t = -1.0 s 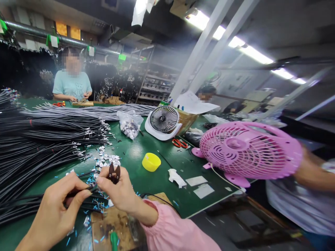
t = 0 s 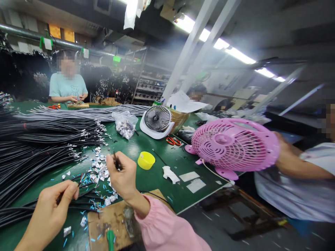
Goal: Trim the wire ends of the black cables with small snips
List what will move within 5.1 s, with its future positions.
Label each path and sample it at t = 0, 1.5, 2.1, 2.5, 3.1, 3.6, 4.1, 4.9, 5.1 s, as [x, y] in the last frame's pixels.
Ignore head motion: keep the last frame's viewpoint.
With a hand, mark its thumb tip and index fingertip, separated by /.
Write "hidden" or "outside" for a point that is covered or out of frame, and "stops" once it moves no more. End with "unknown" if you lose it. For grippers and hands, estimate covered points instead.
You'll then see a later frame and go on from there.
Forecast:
small black snips: [117, 163] [102, 193] [104, 180] [101, 192] [105, 182] [102, 180] [99, 198] [104, 182] [104, 189]
black cable: [66, 193] [69, 189] [70, 188] [68, 189] [70, 189] [71, 189] [70, 191] stops
left hand: [82, 182]/[73, 205] [88, 180]/[81, 197] [87, 180]/[80, 196] [84, 181]/[79, 192] [84, 184]/[83, 190] [86, 182]/[85, 192] [85, 183]/[82, 195] [84, 184]/[81, 196] [81, 183]/[79, 197]
right hand: [104, 158]/[104, 172] [84, 188]/[84, 190] [88, 180]/[96, 193] [92, 181]/[90, 189] [91, 183]/[96, 193] [90, 184]/[94, 189] [90, 183]/[91, 193] [83, 185]/[86, 173] [91, 184]/[86, 180]

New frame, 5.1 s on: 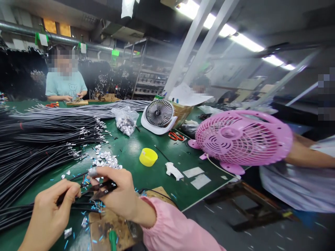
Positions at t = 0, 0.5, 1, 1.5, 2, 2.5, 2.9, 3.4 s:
small black snips: [104, 190] [102, 183] [103, 197] [102, 200] [104, 195] [108, 170] [100, 183] [102, 184]
left hand: [79, 184]/[79, 199] [78, 184]/[74, 205] [76, 188]/[78, 188] [86, 189]/[86, 199] [84, 189]/[83, 194] [77, 192]/[76, 203] [72, 186]/[71, 193] [72, 186]/[71, 193]
right hand: [90, 185]/[85, 181] [89, 184]/[84, 174] [86, 185]/[91, 190] [88, 192]/[91, 195] [87, 187]/[84, 185] [83, 177]/[82, 179] [81, 189]/[77, 190] [84, 183]/[81, 201]

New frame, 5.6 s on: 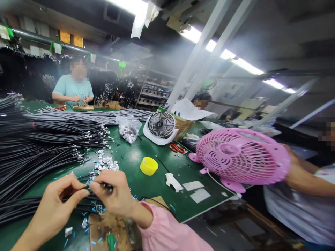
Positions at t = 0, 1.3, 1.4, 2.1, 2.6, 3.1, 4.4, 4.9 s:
small black snips: [106, 188] [107, 177] [108, 168] [98, 188] [107, 184] [126, 157] [107, 187] [107, 188]
left hand: [88, 186]/[78, 201] [89, 184]/[84, 195] [88, 183]/[83, 195] [88, 182]/[83, 192] [89, 184]/[81, 196] [86, 184]/[78, 199] unknown
right hand: [84, 190]/[92, 197] [86, 182]/[95, 190] [87, 178]/[97, 186] [90, 182]/[86, 185] [90, 181]/[98, 190] [103, 168]/[110, 178] [86, 185]/[91, 200] [86, 187]/[91, 202]

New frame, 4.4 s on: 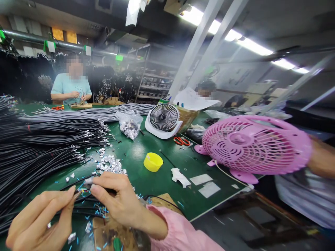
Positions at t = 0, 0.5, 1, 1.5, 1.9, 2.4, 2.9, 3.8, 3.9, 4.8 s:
small black snips: [108, 191] [108, 192] [109, 188] [99, 190] [107, 193] [109, 180] [106, 188] [104, 178] [105, 177] [106, 185]
black cable: [69, 197] [73, 195] [69, 196] [69, 198] [72, 201] [67, 197] [72, 201] [71, 200] [72, 198] [75, 193]
right hand: [86, 192]/[92, 206] [86, 193]/[93, 208] [84, 190]/[86, 198] [82, 196]/[86, 199] [84, 190]/[97, 202] [86, 184]/[98, 197] [90, 192]/[94, 200] [83, 193]/[97, 196] [85, 191]/[103, 196] [88, 186]/[103, 197]

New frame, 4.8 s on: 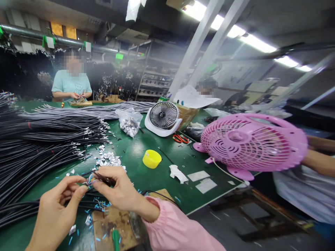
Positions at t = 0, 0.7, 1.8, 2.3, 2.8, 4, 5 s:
small black snips: [105, 180] [106, 171] [180, 199] [157, 178] [136, 160] [105, 185] [106, 178]
black cable: hidden hidden hidden [79, 162] [67, 176] [70, 182] [70, 180]
left hand: [88, 186]/[84, 185] [87, 183]/[87, 192] [30, 171]/[27, 175] [92, 160]/[90, 162] [78, 167]/[85, 155] [85, 168]/[82, 188] [85, 170]/[85, 180]
right hand: [88, 180]/[102, 192] [92, 180]/[98, 186] [150, 193]/[135, 191] unknown

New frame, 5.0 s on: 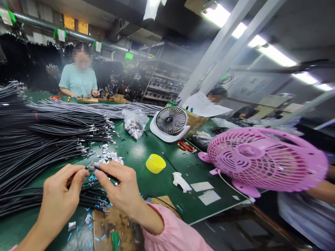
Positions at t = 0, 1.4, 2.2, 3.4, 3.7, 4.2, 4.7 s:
small black snips: [110, 177] [97, 207] [116, 162] [112, 167] [112, 172] [113, 179] [113, 178]
black cable: [74, 176] [93, 203] [74, 174] [80, 185] [78, 181] stops
left hand: [91, 167]/[88, 177] [87, 193]/[82, 210] [90, 170]/[89, 173] [84, 177]/[88, 183] [79, 175]/[85, 178] [77, 178]/[83, 180] [75, 177]/[85, 178]
right hand: [93, 170]/[90, 179] [104, 206]/[102, 210] [98, 165]/[108, 176] [95, 170]/[105, 181] [93, 170]/[94, 171] [90, 176]/[93, 189] [91, 175]/[92, 185]

